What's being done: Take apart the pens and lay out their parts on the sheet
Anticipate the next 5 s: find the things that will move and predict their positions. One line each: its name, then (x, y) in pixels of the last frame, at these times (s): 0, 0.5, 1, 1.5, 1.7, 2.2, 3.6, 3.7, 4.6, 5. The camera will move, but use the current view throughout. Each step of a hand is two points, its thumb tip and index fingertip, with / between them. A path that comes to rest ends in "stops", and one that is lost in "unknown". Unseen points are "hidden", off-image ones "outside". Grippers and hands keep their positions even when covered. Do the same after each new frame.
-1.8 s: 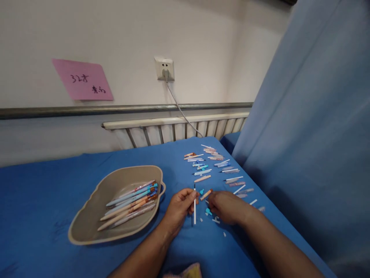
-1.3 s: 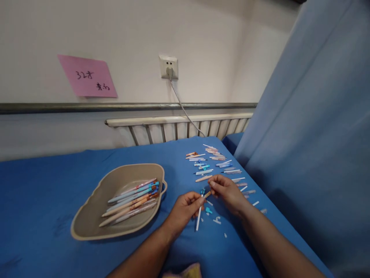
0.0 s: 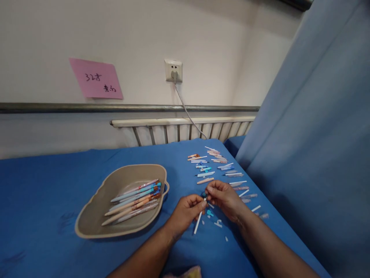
white pen refill: (200, 216) (198, 216) (194, 216) (192, 209) (192, 208) (192, 209) (197, 216) (196, 216) (194, 212) (192, 222)
peach pen barrel: (205, 181) (205, 181) (205, 181) (205, 181) (205, 181) (201, 181) (211, 185) (210, 186) (190, 182) (186, 198)
left hand: (208, 202)/(205, 211) (205, 199)/(203, 205) (201, 197)/(199, 201) (195, 191)/(194, 192) (194, 191)/(194, 192) (195, 191)/(195, 193) (204, 199)/(203, 204) (204, 199)/(202, 204) (195, 190)/(194, 192) (193, 207)/(192, 210)
right hand: (208, 188)/(208, 192) (202, 197)/(202, 198) (204, 193)/(200, 192) (220, 193)/(216, 191) (220, 192)/(216, 190) (206, 190)/(204, 184) (213, 182)/(211, 181) (212, 183)/(210, 182) (193, 217)/(200, 217) (188, 225)/(194, 223)

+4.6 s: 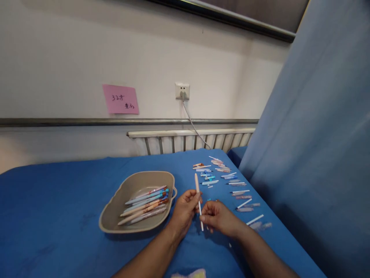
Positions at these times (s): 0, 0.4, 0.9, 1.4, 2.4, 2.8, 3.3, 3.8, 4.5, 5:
white pen refill: (201, 214) (199, 222) (190, 228) (190, 227) (195, 226) (193, 222) (195, 223) (196, 223) (199, 226) (200, 224)
peach pen barrel: (197, 185) (194, 199) (173, 236) (172, 240) (184, 257) (184, 255) (185, 254) (186, 255) (189, 253) (193, 246)
left hand: (201, 193)/(200, 196) (200, 207)/(198, 212) (190, 232)/(187, 227) (188, 230)/(186, 224) (195, 231)/(194, 232) (195, 226)/(194, 227) (196, 226)/(195, 228) (198, 228)/(196, 228) (200, 233)/(200, 230) (201, 229)/(200, 228)
right hand: (199, 218)/(205, 220) (195, 224)/(200, 224) (194, 223)/(198, 227) (197, 220)/(198, 224) (198, 217)/(200, 224) (220, 199)/(224, 202) (217, 214)/(216, 214) (221, 210)/(216, 209) (220, 211)/(218, 207) (231, 223)/(229, 222)

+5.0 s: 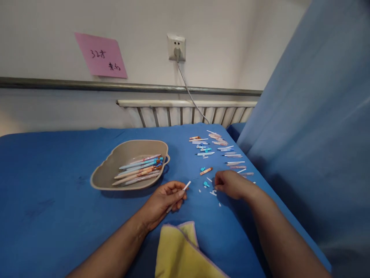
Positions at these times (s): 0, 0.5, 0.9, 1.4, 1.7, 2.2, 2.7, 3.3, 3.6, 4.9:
small white pen plunger: hidden hidden hidden hidden hidden (212, 193) (212, 193) (212, 193) (211, 192) (193, 187)
right hand: (218, 188)/(217, 187) (208, 179)/(208, 181) (195, 185)/(193, 187) (196, 186)/(194, 190) (197, 186)/(194, 191) (216, 183)/(215, 185) (220, 205)/(224, 200) (221, 203)/(218, 205) (219, 203)/(216, 205) (193, 183)/(193, 187)

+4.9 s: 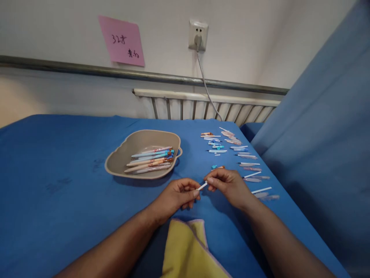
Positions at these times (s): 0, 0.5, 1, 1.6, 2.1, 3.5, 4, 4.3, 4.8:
right hand: (207, 179)/(206, 183) (207, 179)/(207, 181) (210, 181)/(207, 184) (210, 182)/(209, 182) (212, 182)/(210, 187) (213, 185)/(211, 188) (211, 184)/(211, 187) (211, 182)/(213, 188) (209, 184)/(212, 190)

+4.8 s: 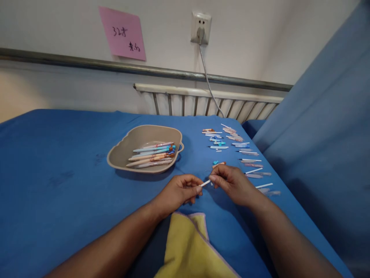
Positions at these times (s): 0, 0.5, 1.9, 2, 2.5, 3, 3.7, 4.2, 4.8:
right hand: (210, 178)/(213, 185) (229, 182)/(228, 184) (213, 176)/(214, 182) (213, 176)/(214, 182) (213, 178)/(213, 183) (211, 175)/(211, 175) (208, 172)/(205, 172) (210, 166)/(210, 171) (209, 168)/(207, 171)

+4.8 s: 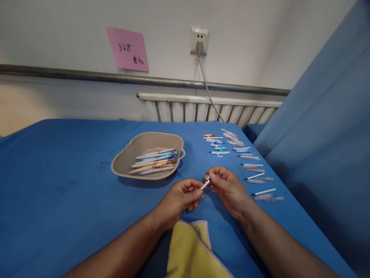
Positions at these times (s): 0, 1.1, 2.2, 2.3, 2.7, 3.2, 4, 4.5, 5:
white pen refill: (205, 185) (202, 180) (203, 182) (204, 183) (205, 187) (205, 185) (203, 183) (201, 179) (200, 179)
peach pen barrel: (193, 198) (187, 200) (189, 197) (189, 197) (194, 198) (194, 196) (191, 194) (188, 192) (188, 192)
left hand: (205, 190)/(205, 190) (202, 186)/(201, 184) (203, 188)/(203, 186) (203, 188)/(204, 187) (205, 191)/(205, 190) (204, 191)/(205, 190) (203, 188)/(203, 187) (201, 185)/(201, 183) (200, 184)/(201, 183)
right hand: (211, 174)/(209, 177) (235, 185)/(234, 188) (236, 190)/(229, 191) (229, 188)/(224, 189) (209, 181)/(211, 182) (211, 180)/(210, 182) (223, 175)/(225, 180) (219, 191)/(222, 192) (222, 173)/(221, 173)

